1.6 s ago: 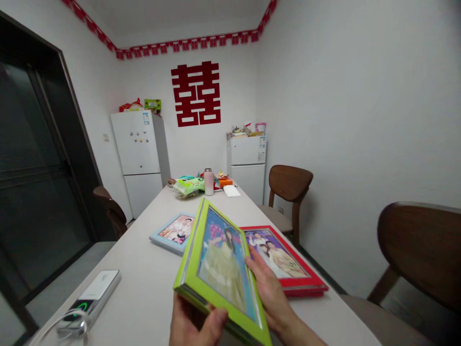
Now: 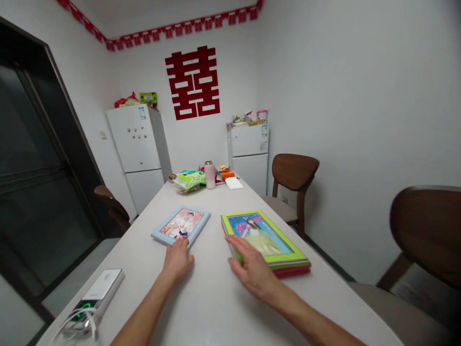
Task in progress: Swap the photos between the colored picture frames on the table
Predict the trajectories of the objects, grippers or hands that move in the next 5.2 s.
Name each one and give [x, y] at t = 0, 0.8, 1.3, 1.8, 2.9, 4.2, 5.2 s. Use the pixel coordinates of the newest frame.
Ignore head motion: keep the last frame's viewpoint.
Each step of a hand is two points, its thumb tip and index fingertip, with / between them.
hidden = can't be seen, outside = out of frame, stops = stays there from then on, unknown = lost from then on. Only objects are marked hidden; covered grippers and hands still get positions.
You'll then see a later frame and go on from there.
light blue picture frame: [182, 227] [207, 308] [168, 297] [182, 299] [199, 304] [194, 301] [201, 300]
brown backing board with stand: hidden hidden [174, 298] [179, 297] [198, 303] [188, 300] [134, 313]
pink portrait photo with cream paper insert: [183, 224] [208, 301] hidden hidden hidden hidden [208, 292]
left hand: [192, 255]/[192, 239] outside/[231, 336] [180, 329]/[176, 307] [168, 336]/[152, 309] [184, 290]/[191, 283] [174, 311]/[170, 285] [114, 317]/[113, 300]
right hand: [235, 255]/[228, 235] [232, 290]/[217, 276] [198, 318]/[195, 274] [208, 322]/[194, 302] [201, 259]/[197, 262] [214, 312]/[205, 292] [222, 296]/[221, 271]

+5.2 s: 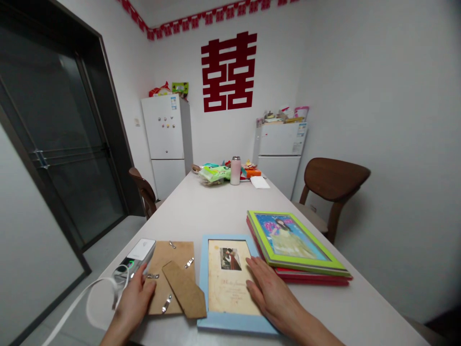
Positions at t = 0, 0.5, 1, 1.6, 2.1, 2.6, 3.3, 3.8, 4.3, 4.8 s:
light blue picture frame: [232, 281] [237, 281] [239, 284] [233, 281] [233, 269] [231, 283] [226, 288] stops
brown backing board with stand: [172, 277] [178, 279] [172, 279] [163, 277] stops
pink portrait photo with cream paper insert: [232, 276] [232, 276] [232, 276] [231, 272] [214, 251] [206, 282] [210, 261] [214, 263] [223, 266] [232, 272]
left hand: [152, 276]/[150, 263] [169, 289]/[167, 269] [186, 303]/[194, 293] [221, 314]/[214, 283] [205, 268]/[200, 241] [176, 285]/[173, 279] [194, 267]/[193, 266] [202, 269]/[202, 262] [211, 271]/[214, 262] unknown
right hand: [249, 283]/[247, 261] [257, 280]/[254, 257] [266, 280]/[257, 249] [257, 269]/[253, 244] [250, 255]/[250, 232] [255, 279]/[248, 262] [235, 260]/[233, 246] [233, 254]/[225, 252] [241, 244]/[229, 247] [241, 246]/[230, 246]

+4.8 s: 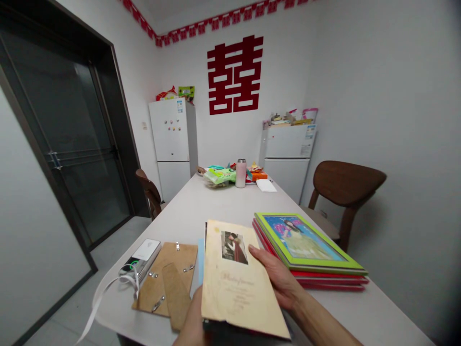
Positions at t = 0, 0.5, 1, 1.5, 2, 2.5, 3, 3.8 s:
brown backing board with stand: [169, 278] [169, 278] [169, 278] [169, 278] [169, 278] [169, 278] [169, 274] [215, 260]
pink portrait photo with cream paper insert: [237, 276] [240, 273] [236, 277] [237, 275] [234, 277] [227, 279] [234, 281] [234, 281]
right hand: [246, 249]/[235, 248] [245, 254]/[237, 242] [240, 256]/[235, 252] [242, 253]/[239, 247] [238, 256]/[240, 251] [229, 274]/[228, 260] [170, 314]/[176, 276] [248, 278]/[232, 249]

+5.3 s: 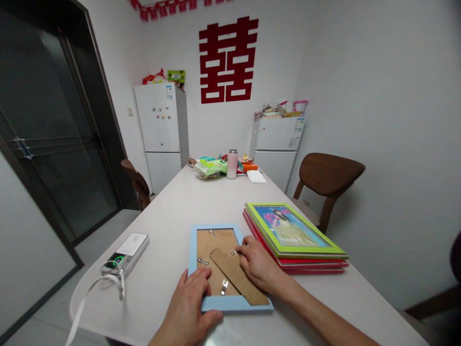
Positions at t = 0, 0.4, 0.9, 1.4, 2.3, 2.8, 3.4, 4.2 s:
light blue picture frame: [223, 264] [224, 267] [225, 268] [224, 266] [224, 267] [223, 267] [225, 268] [253, 232]
brown backing board with stand: [223, 263] [224, 266] [224, 266] [224, 264] [224, 267] [224, 267] [223, 267] [234, 219]
left hand: [216, 315]/[215, 295] [218, 317]/[216, 289] [216, 317]/[216, 285] [216, 317]/[216, 289] [215, 316]/[216, 290] [213, 317]/[214, 291] [216, 321]/[216, 286] [252, 264]/[240, 247]
right hand: [243, 254]/[237, 257] [246, 258]/[242, 262] [243, 272]/[233, 270] [228, 295]/[221, 297] [210, 261]/[206, 263] [208, 253]/[207, 256] [219, 230]/[219, 232] [253, 239]/[242, 241]

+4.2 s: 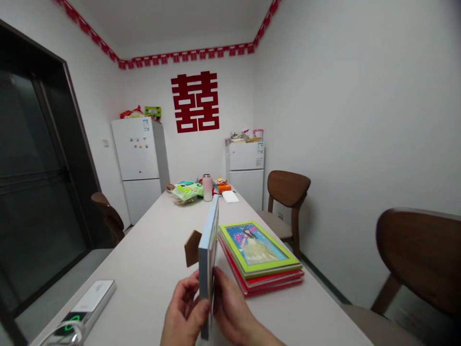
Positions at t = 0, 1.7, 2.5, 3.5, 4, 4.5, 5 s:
green picture frame: [255, 245] [197, 254] [192, 236] stops
red picture frame: [270, 283] [201, 263] [189, 262] stops
light blue picture frame: [210, 259] [195, 234] [184, 238] [193, 242] [230, 296] [212, 329] [211, 326]
brown backing board with stand: [195, 249] hidden hidden hidden [230, 291] [213, 328] [212, 324]
pink portrait photo with cream paper insert: hidden [195, 232] [184, 236] [193, 240] hidden hidden hidden
left hand: [203, 294]/[199, 278] [177, 260]/[174, 246] [185, 236]/[178, 222] [188, 265]/[193, 270] outside/[231, 312] unknown
right hand: [215, 267]/[207, 270] [215, 234]/[214, 232] [200, 238]/[200, 220] [201, 270]/[196, 262] [252, 255]/[241, 244] [236, 301]/[229, 286] [237, 305]/[226, 290]

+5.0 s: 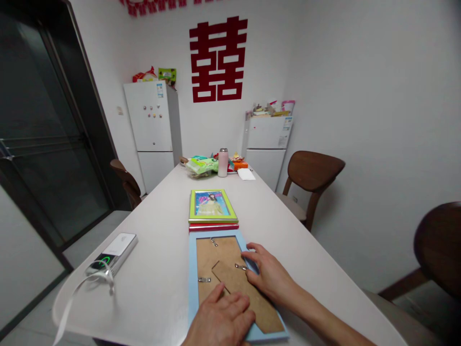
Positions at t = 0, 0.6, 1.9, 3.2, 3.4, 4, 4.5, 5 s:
light blue picture frame: [225, 283] [222, 275] [221, 276] [239, 264] [233, 277] [240, 277] [246, 271] [241, 276]
brown backing board with stand: [225, 281] [219, 274] [218, 275] [201, 270] [170, 273] [173, 276] [155, 277] [155, 277]
pink portrait photo with cream paper insert: hidden hidden hidden [235, 240] [235, 240] [240, 274] [224, 252] [197, 268]
left hand: [252, 345]/[266, 316] [197, 283]/[193, 253] [194, 282]/[192, 254] [190, 257]/[188, 250] [162, 262]/[162, 257] [172, 271]/[168, 250] [227, 282]/[230, 248] [178, 287]/[174, 268]
right hand: [251, 269]/[240, 256] [240, 257]/[233, 254] [217, 252]/[210, 243] [225, 267]/[218, 253] [248, 255]/[245, 243] [260, 251]/[254, 233] [255, 245]/[256, 227] [261, 251]/[258, 236]

